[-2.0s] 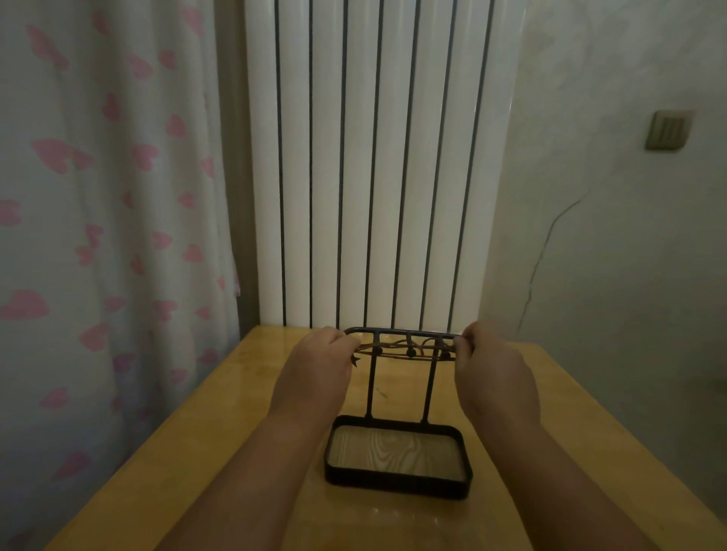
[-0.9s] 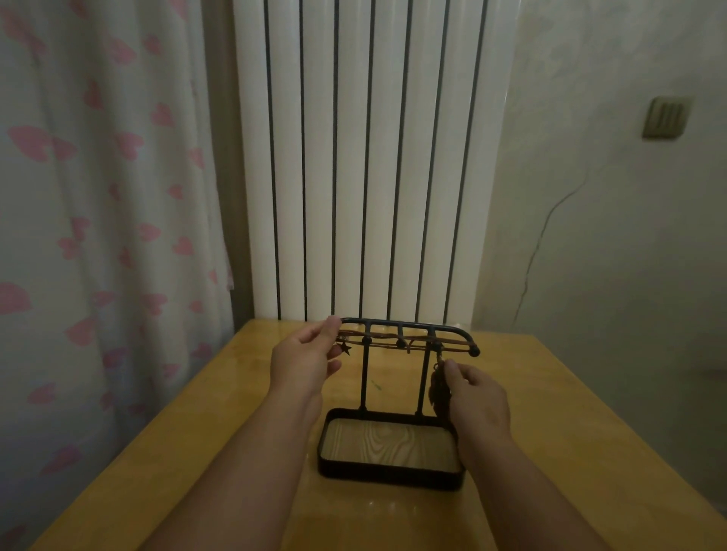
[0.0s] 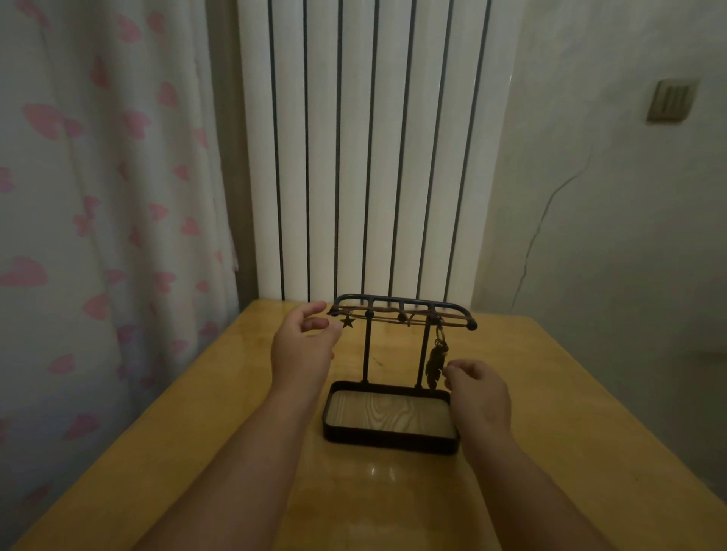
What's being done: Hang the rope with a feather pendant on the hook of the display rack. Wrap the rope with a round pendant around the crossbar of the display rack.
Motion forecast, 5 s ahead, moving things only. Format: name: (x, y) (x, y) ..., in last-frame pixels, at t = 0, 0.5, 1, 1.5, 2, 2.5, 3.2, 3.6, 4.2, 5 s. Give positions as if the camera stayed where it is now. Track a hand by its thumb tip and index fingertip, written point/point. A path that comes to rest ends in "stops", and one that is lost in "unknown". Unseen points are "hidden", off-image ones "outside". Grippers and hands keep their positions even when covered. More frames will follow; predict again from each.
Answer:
left hand: (335, 319)/(323, 298) (373, 408)/(373, 400) (403, 505)/(400, 507) outside (358, 488)/(357, 499) (347, 521)/(352, 479) (347, 421)/(357, 445) (348, 438)/(346, 453) (363, 447)/(371, 430) (380, 460)/(384, 456)
right hand: (453, 363)/(447, 358) (426, 426)/(420, 423) (411, 493)/(405, 493) (413, 503)/(405, 498) (408, 515)/(388, 528) (415, 495)/(393, 480) (407, 459)/(393, 460) (427, 430)/(407, 437) (421, 424)/(412, 419) (378, 451)/(375, 457)

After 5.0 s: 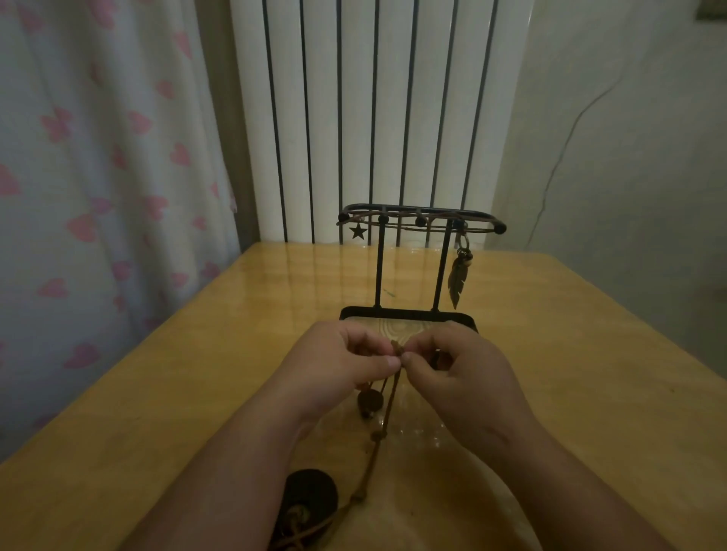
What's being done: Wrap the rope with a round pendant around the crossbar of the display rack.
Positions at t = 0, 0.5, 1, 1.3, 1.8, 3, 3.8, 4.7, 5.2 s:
left hand: (400, 362)/(405, 356) (405, 356)/(402, 363) (407, 365)/(407, 369) (405, 369)/(408, 378) (399, 365)/(401, 374) (405, 361)/(411, 366) (400, 371)/(406, 378) stops
right hand: (398, 351)/(396, 354) (396, 364)/(402, 366) (396, 366)/(401, 367) (392, 368)/(395, 366) (393, 363)/(390, 360) (408, 362)/(409, 370) (396, 364)/(404, 372) (397, 371)/(400, 379) (395, 370)/(405, 372)

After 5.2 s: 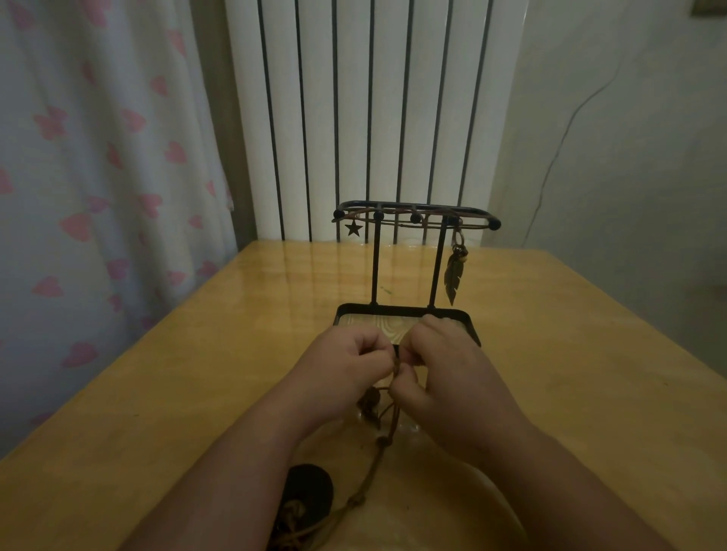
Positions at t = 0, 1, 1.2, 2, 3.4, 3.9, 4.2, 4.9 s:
brown cord with round pendants: (371, 471) (374, 467) (367, 463) (369, 454) (369, 454) (359, 451) stops
left hand: (395, 359)/(401, 372) (393, 343)/(399, 359) (391, 343)/(396, 356) (391, 339)/(395, 359) (389, 347)/(405, 353) (377, 342)/(384, 343) (378, 350)/(397, 345) (379, 355)/(390, 357)
right hand: (390, 365)/(399, 367) (396, 354)/(398, 359) (402, 348)/(397, 346) (408, 341)/(404, 351) (408, 336)/(398, 349) (385, 359)/(389, 341) (396, 346)/(390, 350) (396, 347)/(389, 344)

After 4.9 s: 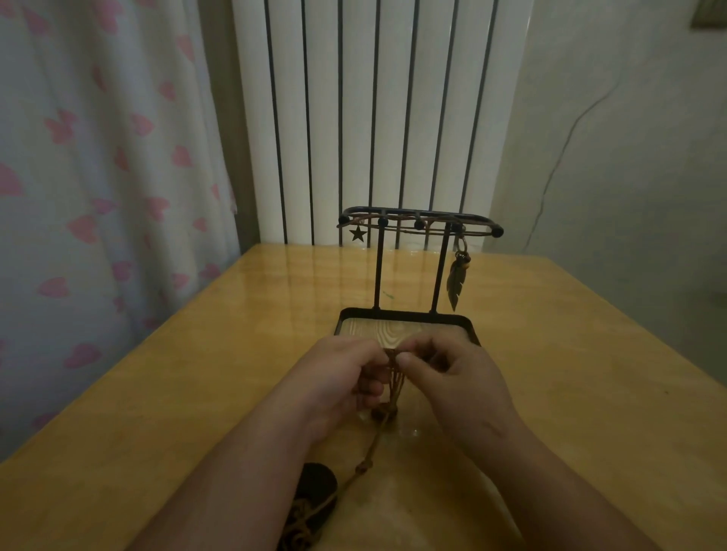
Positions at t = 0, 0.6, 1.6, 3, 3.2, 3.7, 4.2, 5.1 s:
brown cord with round pendants: (366, 460) (357, 450) (356, 450) (354, 455) (352, 456) (443, 454) stops
left hand: (383, 360)/(394, 362) (378, 361)/(383, 354) (377, 356)/(396, 343) (388, 333)/(388, 319) (359, 319)/(368, 309) (371, 339)/(384, 331) (366, 343)/(380, 324) (409, 362)/(420, 362)
right hand: (400, 352)/(393, 350) (408, 355)/(407, 345) (457, 326)/(460, 338) (371, 383)/(366, 373) (394, 372)/(383, 368) (419, 412)/(401, 414) (407, 377)/(394, 381) (404, 367)/(409, 398)

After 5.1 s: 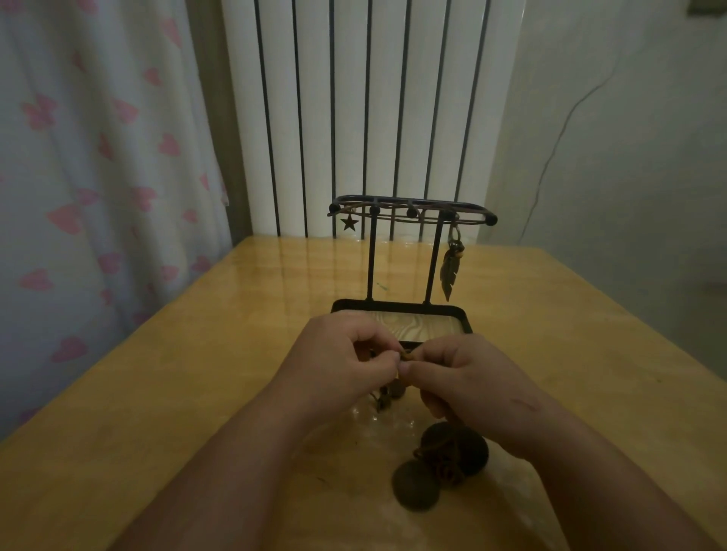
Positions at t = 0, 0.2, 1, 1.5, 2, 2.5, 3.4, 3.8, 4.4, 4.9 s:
brown cord with round pendants: (440, 449) (439, 449) (438, 448) (438, 443) (436, 443) (430, 439) (424, 438) (424, 437) (409, 432) (401, 429)
left hand: (401, 352)/(412, 352) (401, 357)/(405, 362) (396, 360)/(395, 367) (387, 343)/(389, 357) (385, 338)/(385, 355) (383, 322)/(393, 339) (386, 342)/(391, 351) (384, 348)/(387, 359) (362, 339)/(368, 347) (365, 334)/(374, 342)
right hand: (395, 357)/(401, 389) (391, 361)/(398, 391) (389, 357)/(386, 354) (406, 346)/(402, 351) (400, 345)/(396, 351) (399, 341)/(397, 349) (402, 345)/(399, 332) (413, 338)/(413, 315) (442, 319)/(431, 335) (416, 324)/(411, 336)

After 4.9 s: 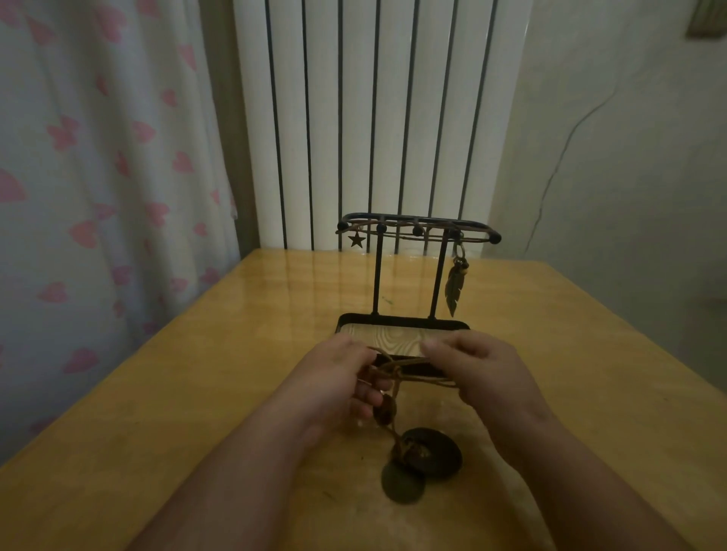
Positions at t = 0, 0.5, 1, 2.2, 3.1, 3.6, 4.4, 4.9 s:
left hand: (371, 349)/(379, 358) (382, 356)/(388, 364) (386, 364)/(389, 366) (383, 356)/(399, 366) (386, 373)/(406, 377) (378, 357)/(407, 334) (371, 329)/(374, 313) (381, 343)/(399, 325)
right hand: (421, 341)/(416, 352) (423, 342)/(413, 355) (434, 333)/(416, 348) (435, 350)/(415, 347) (471, 317)/(481, 297) (476, 330)/(449, 324) (471, 345)/(454, 334) (397, 351)/(390, 356)

